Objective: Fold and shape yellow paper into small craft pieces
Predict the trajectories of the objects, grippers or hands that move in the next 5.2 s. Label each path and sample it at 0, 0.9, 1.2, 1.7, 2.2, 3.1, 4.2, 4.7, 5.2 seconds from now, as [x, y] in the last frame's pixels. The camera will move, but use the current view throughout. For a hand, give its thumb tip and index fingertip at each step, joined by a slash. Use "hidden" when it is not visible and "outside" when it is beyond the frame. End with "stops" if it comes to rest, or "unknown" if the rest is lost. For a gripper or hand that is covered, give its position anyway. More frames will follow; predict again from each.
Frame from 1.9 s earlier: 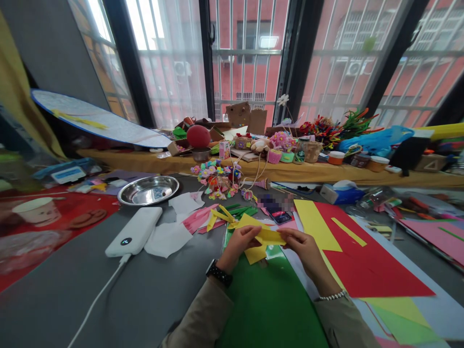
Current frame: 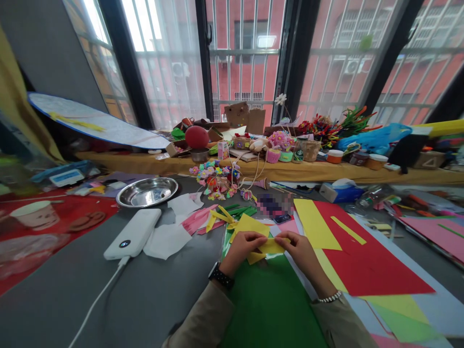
folded yellow paper strip: [270, 246] [269, 250] [269, 251] [271, 247] [270, 247] [272, 246] [268, 236] stops
left hand: [268, 240]/[269, 242] [270, 242]/[270, 244] [269, 242]/[270, 246] [266, 238]/[268, 238] [267, 237]/[267, 236] [270, 240]/[270, 242] [267, 236]/[268, 240] [270, 239]/[269, 234] [262, 232]/[259, 231]

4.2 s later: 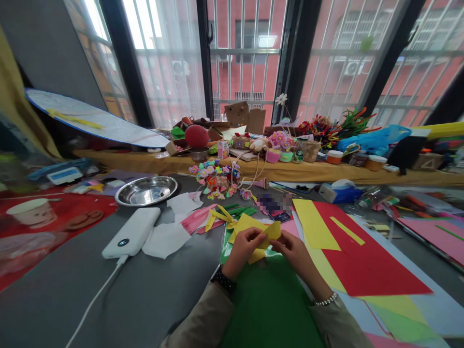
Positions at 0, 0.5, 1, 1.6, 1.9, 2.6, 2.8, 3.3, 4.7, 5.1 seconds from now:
folded yellow paper strip: [268, 235] [266, 233] [267, 236] [269, 238] [269, 239] [273, 240] [273, 241] [271, 240] [269, 248] [269, 247]
left hand: [267, 234]/[267, 239] [269, 238]/[268, 233] [262, 231]/[259, 230] [267, 235]/[266, 233] [267, 237]/[267, 234] [269, 238]/[270, 238] [270, 240]/[270, 237] [269, 236]/[266, 236] [272, 240]/[267, 247] [272, 239]/[266, 246]
right hand: [272, 241]/[271, 239] [273, 241]/[273, 241] [277, 236]/[275, 236] [279, 235]/[276, 231] [280, 236]/[277, 232] [281, 234]/[277, 235] [280, 236]/[276, 241] [279, 237]/[275, 240] [271, 244]/[273, 244] [273, 240]/[272, 241]

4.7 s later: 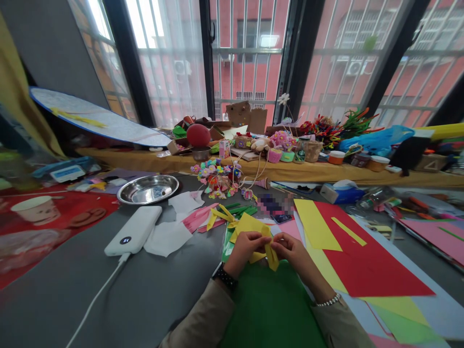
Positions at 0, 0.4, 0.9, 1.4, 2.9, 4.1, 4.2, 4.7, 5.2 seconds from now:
folded yellow paper strip: [270, 247] [270, 247] [273, 242] [272, 236] [272, 243] [272, 245] [272, 245] [270, 248] [270, 249]
left hand: [272, 239]/[268, 247] [273, 238]/[267, 245] [279, 251]/[273, 229] [270, 237]/[271, 231] [269, 237]/[271, 234] [271, 240]/[271, 236] [272, 241]/[270, 238] [269, 238]/[269, 244] [270, 240]/[271, 245]
right hand: [272, 243]/[273, 243] [274, 239]/[272, 241] [277, 236]/[278, 239] [282, 235]/[281, 225] [278, 236]/[274, 235] [276, 238]/[274, 238] [276, 239]/[275, 240] [273, 242]/[272, 240] [274, 240]/[275, 244]

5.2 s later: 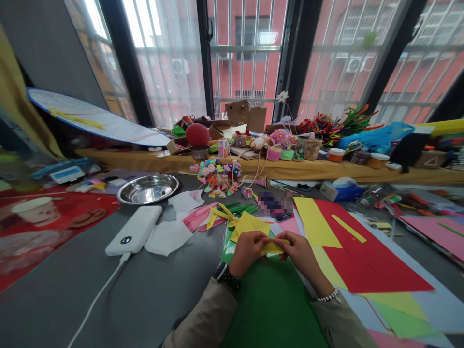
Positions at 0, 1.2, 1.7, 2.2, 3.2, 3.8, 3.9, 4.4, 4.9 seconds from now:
folded yellow paper strip: [270, 247] [272, 242] [275, 243] [274, 247] [269, 232] [270, 236] stops
left hand: [270, 238]/[271, 243] [267, 234]/[269, 236] [271, 240]/[272, 241] [274, 241]/[272, 242] [266, 228]/[262, 230] [270, 233]/[263, 237] [269, 234]/[263, 238] [269, 235]/[269, 233] [271, 237]/[268, 233]
right hand: [275, 239]/[276, 242] [281, 233]/[279, 235] [283, 232]/[282, 235] [279, 234]/[279, 240] [282, 231]/[278, 232] [279, 235]/[279, 237] [279, 235]/[279, 239] [281, 236]/[274, 233] [277, 238]/[272, 234]

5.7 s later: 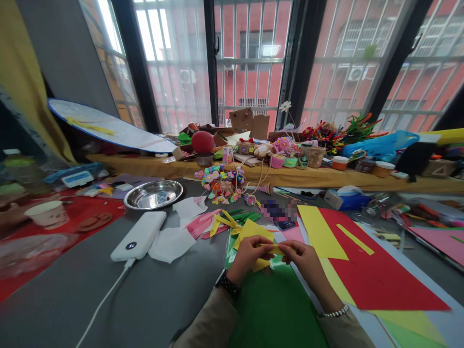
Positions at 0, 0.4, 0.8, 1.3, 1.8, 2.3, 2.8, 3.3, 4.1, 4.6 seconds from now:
folded yellow paper strip: [276, 249] [277, 249] [275, 249] [275, 247] [270, 248] [273, 254] [274, 255] [272, 240] [276, 248] [276, 251]
left hand: [276, 246]/[273, 245] [275, 244]/[274, 246] [273, 242]/[273, 248] [273, 241]/[270, 241] [272, 241]/[262, 230] [278, 251]/[272, 250] [279, 249]/[275, 254] [276, 246]/[271, 243] [276, 247]/[276, 243] [276, 246]/[276, 247]
right hand: [281, 245]/[278, 247] [281, 244]/[279, 247] [281, 244]/[279, 246] [282, 244]/[280, 248] [275, 249]/[277, 258] [279, 245]/[278, 247] [279, 244]/[275, 247] [287, 240]/[286, 233] [280, 248]/[277, 241] [280, 248]/[277, 244]

